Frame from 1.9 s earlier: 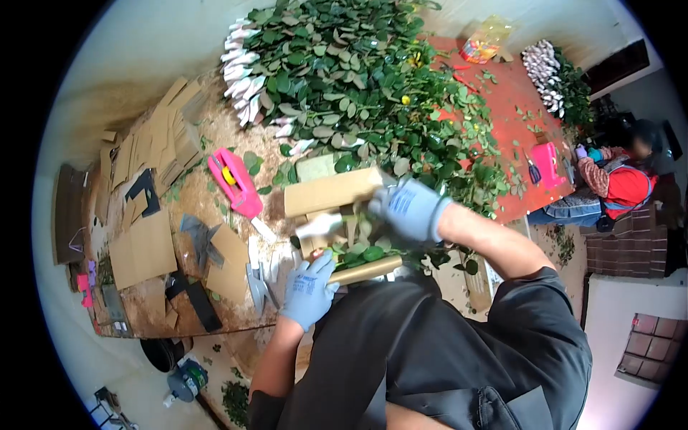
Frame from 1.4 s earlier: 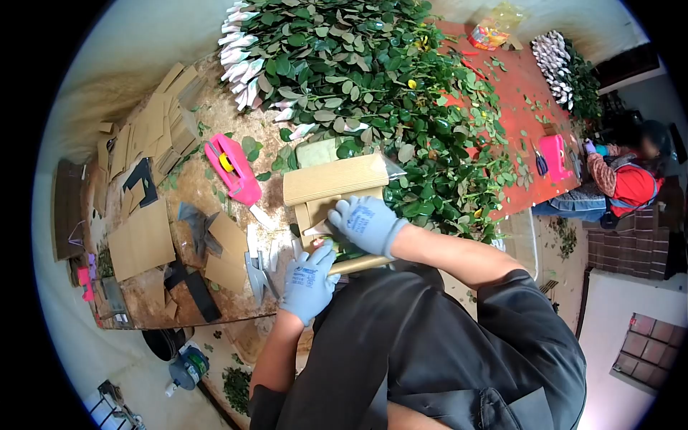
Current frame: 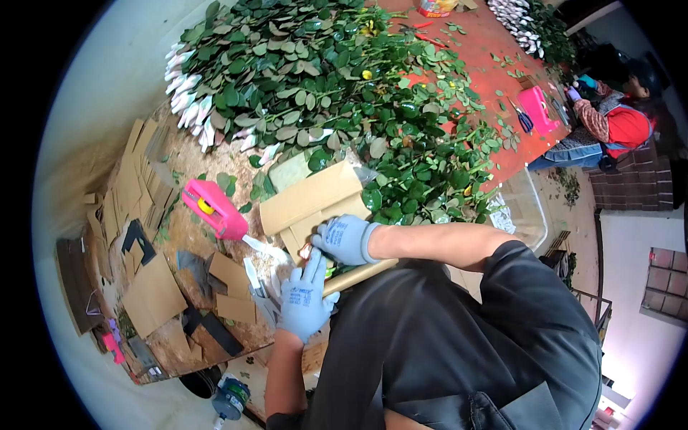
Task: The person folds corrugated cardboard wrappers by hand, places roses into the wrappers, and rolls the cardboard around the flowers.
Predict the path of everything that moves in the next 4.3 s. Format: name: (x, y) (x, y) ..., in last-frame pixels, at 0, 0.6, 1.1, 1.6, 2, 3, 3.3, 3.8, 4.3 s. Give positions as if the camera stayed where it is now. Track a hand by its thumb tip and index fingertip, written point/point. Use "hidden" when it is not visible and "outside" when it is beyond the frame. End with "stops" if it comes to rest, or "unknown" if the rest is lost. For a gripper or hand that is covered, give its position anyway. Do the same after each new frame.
leafy pink rose: hidden (296, 133) (303, 51) (345, 216) (337, 225) (341, 226) (339, 226) (333, 234) (334, 233)
left hand: (332, 296)/(322, 260) (329, 292)/(322, 258) (333, 294)/(318, 264) (331, 293)/(320, 264) (332, 292)/(321, 263) (285, 257)/(286, 253) (240, 282)/(236, 277) (315, 276)/(315, 251) (314, 273)/(315, 250)
right hand: (330, 254)/(317, 243) (311, 122)/(309, 115) (323, 66)/(318, 49) (378, 212)/(370, 205) (346, 238)/(336, 223) (322, 231)/(319, 226) (321, 233)/(314, 225) (319, 244)/(311, 233) (309, 115)/(309, 108)

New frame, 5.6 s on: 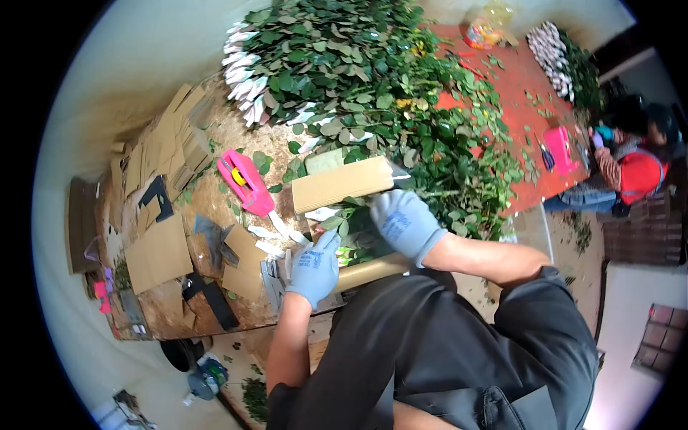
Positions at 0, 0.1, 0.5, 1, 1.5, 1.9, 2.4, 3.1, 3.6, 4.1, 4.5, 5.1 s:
corrugated cardboard wrapper: (351, 223) (351, 223) (351, 223) (351, 223) (351, 223) (351, 223) (351, 223) (351, 223) (353, 237) (354, 251) (356, 238) (351, 223)
left hand: (334, 255)/(337, 242) (332, 258)/(335, 247) (329, 248)/(333, 232) (312, 227)/(308, 227) (280, 241)/(277, 245) (342, 244)/(339, 229) (343, 245)/(339, 221) (333, 243)/(332, 229) (317, 293)/(302, 273) (345, 286)/(338, 262) (348, 285)/(345, 261) (348, 280)/(339, 249)
right hand: (385, 215)/(385, 209) (361, 232)/(360, 222) (344, 223)/(346, 215) (345, 222)/(346, 213) (348, 220)/(347, 213) (346, 218)/(344, 211) (351, 220)/(349, 212) (400, 209)/(399, 204) (395, 250)/(389, 235) (341, 240)/(338, 233) (340, 239)/(337, 230) (342, 224)/(342, 219)

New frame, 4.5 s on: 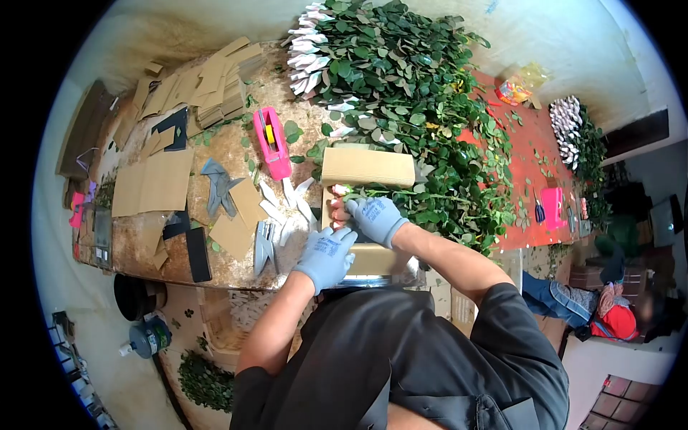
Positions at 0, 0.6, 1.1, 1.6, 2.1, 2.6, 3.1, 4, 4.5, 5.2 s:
corrugated cardboard wrapper: (369, 218) (368, 206) (369, 204) (368, 209) (371, 225) (366, 210) stops
bunch of white paper sleeves: (287, 207) (287, 207) (287, 207) (287, 207) (287, 207) (287, 207) (287, 207) (290, 201) (284, 218) (293, 239)
left hand: (350, 259)/(352, 237) (350, 256)/(350, 224) (349, 257)/(349, 226) (333, 268)/(319, 234) (317, 276)/(303, 244) (354, 231)/(360, 213) (346, 235)/(348, 231) (302, 203)/(293, 209) (294, 228)/(278, 213) (308, 242)/(306, 238)
right hand: (354, 216)/(352, 208) (359, 204)/(360, 199) (354, 206)/(358, 199) (366, 211)/(365, 203) (378, 292)/(372, 258) (379, 185)/(380, 179) (351, 208)/(348, 191) stops

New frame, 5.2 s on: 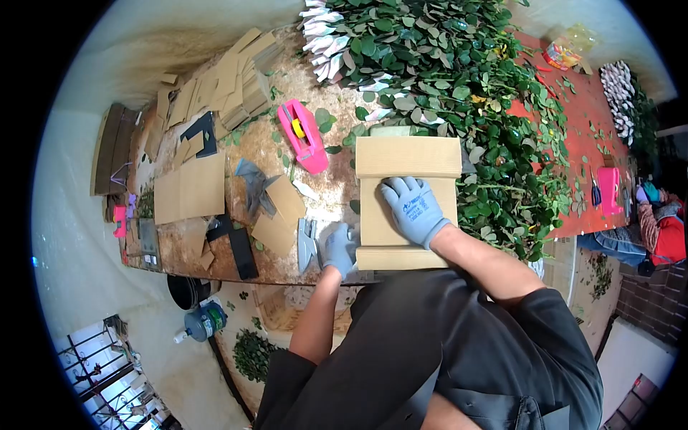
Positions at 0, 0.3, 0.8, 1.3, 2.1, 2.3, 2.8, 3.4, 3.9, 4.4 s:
small cardboard piece: (286, 202) (286, 202) (286, 202) (286, 202) (276, 188) (280, 188) (392, 212) (394, 214) (394, 203) (394, 203)
bunch of white paper sleeves: (337, 233) (319, 219) (315, 193) (308, 325) hidden hidden hidden hidden hidden hidden
left hand: (352, 236)/(349, 232) (321, 222)/(317, 210) (315, 199)/(315, 192) (299, 318)/(294, 305) (283, 195)/(265, 189) (275, 197)/(274, 187) (385, 215)/(385, 214) (395, 240)/(391, 229) (394, 260)/(397, 231) (390, 256)/(394, 230)
right hand: (394, 204)/(385, 189) (394, 205)/(385, 189) (395, 206)/(386, 188) (393, 206)/(385, 190) (393, 207)/(385, 190) (393, 205)/(385, 190) (407, 217)/(395, 196) (404, 194)/(413, 197) (402, 199)/(408, 200) (457, 131)/(458, 129)

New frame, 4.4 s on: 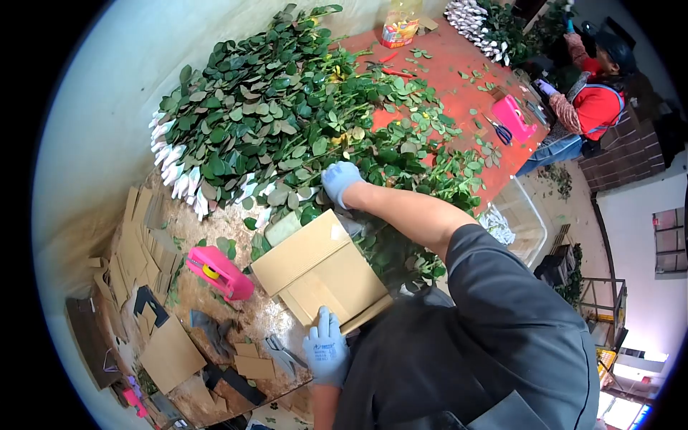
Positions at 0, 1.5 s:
leafy pink rose: (317, 191) (342, 281)
right hand: (333, 188)/(333, 184) (373, 257)/(367, 250)

